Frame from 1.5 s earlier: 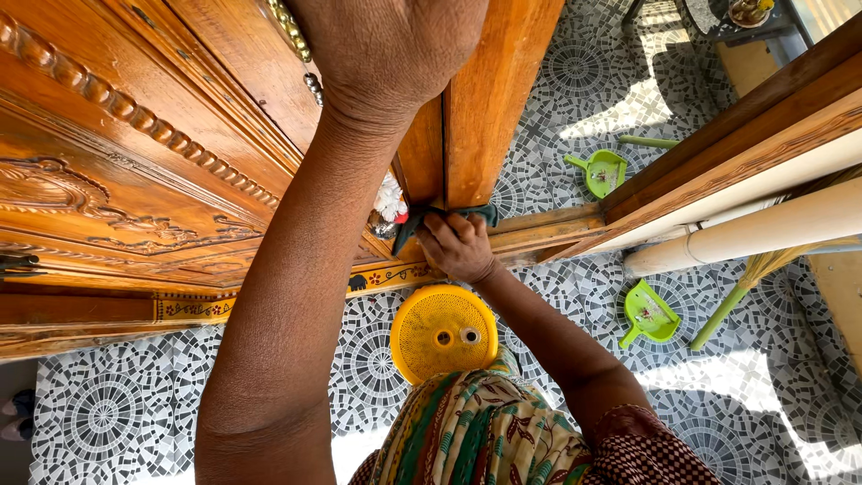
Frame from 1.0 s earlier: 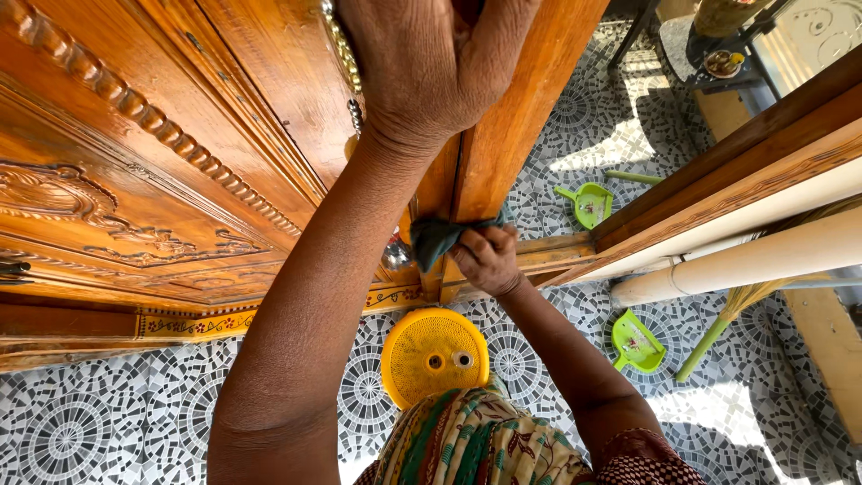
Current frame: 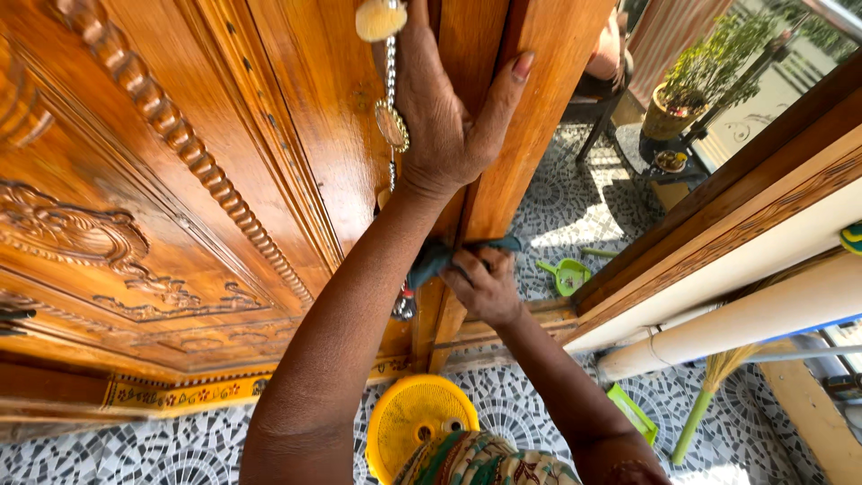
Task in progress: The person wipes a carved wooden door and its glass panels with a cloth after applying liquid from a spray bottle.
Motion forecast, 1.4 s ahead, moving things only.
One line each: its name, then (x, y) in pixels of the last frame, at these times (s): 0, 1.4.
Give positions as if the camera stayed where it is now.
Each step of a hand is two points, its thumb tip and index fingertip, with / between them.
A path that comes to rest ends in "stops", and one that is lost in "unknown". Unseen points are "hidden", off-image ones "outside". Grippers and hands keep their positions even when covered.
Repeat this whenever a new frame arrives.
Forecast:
teal cleaning cloth: (444, 256) outside
left hand: (517, 65)/outside outside
right hand: (444, 268)/(444, 264) (597, 1)/outside

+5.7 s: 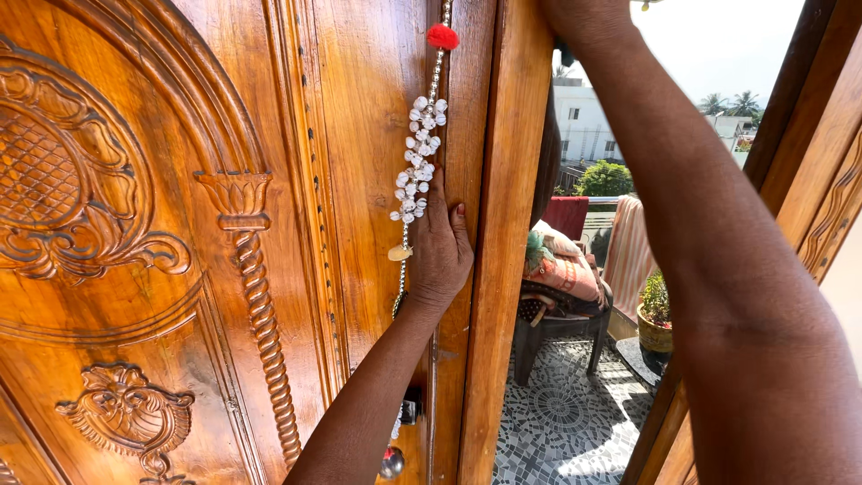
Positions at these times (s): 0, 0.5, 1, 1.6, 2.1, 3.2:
teal cleaning cloth: hidden hidden (475, 21) (478, 183) (481, 240) (455, 290)

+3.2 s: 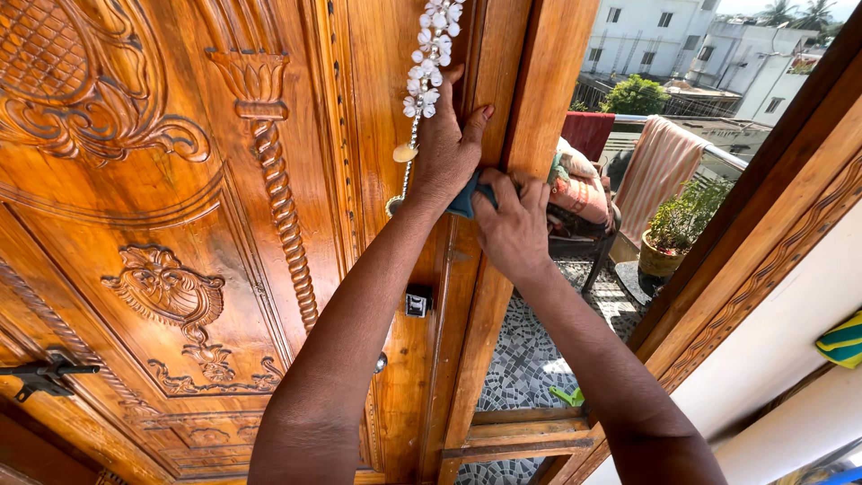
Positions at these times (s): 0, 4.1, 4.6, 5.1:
teal cleaning cloth: (471, 197) (452, 341) (464, 344) (478, 332)
right hand: (483, 222)/(472, 205) (456, 355)/(455, 347) (473, 356)/(473, 349) (492, 346)/(490, 332)

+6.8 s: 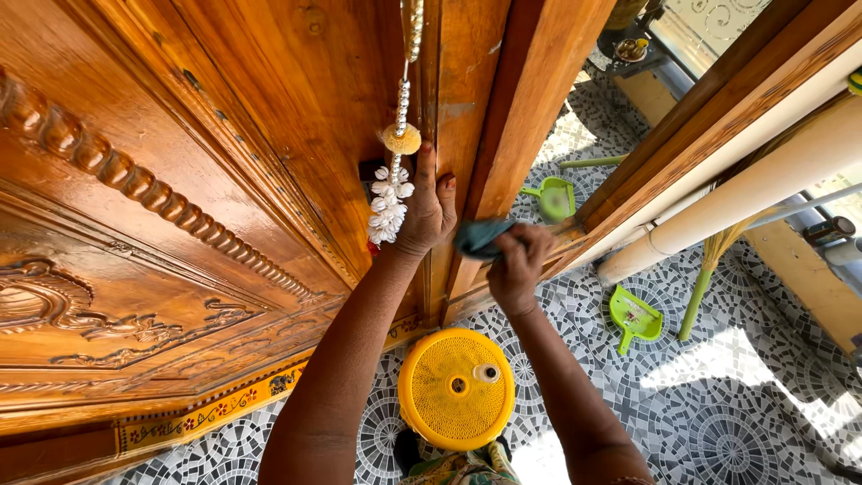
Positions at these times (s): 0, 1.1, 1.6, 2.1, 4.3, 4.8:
teal cleaning cloth: (483, 238) (481, 97) outside outside hidden hidden
left hand: (444, 176)/(422, 143) (440, 174)/(424, 137) outside outside outside outside
right hand: (489, 249)/(486, 240) (513, 129)/(500, 114) (547, 50)/(525, 19) outside unknown

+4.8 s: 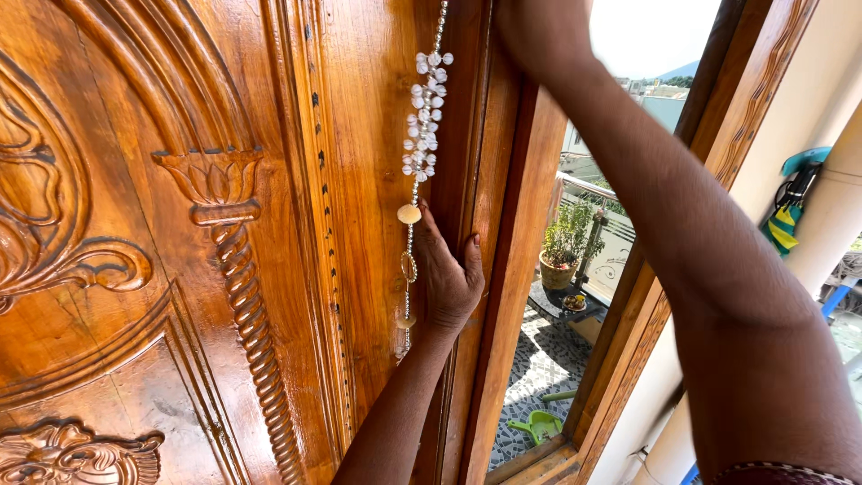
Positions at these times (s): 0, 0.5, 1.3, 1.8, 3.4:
teal cleaning cloth: (519, 31) (450, 48) (441, 225) (452, 327) (467, 453)
left hand: (473, 238)/(424, 208) (473, 238)/(439, 207) (411, 255)/(411, 229) (480, 246)/(436, 213) (475, 272)/(453, 257)

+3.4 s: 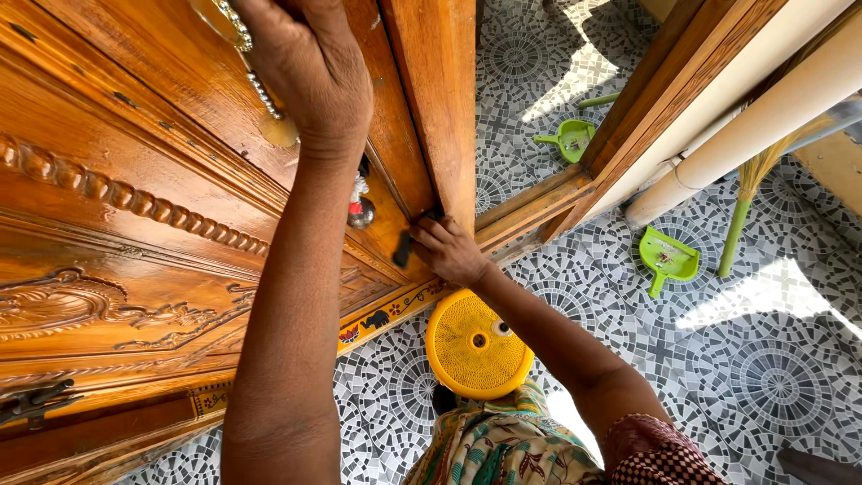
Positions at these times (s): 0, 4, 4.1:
teal cleaning cloth: (411, 238) (484, 235) (485, 233)
right hand: (418, 251)/(403, 239) (479, 248)/(489, 232) (481, 248)/(487, 236)

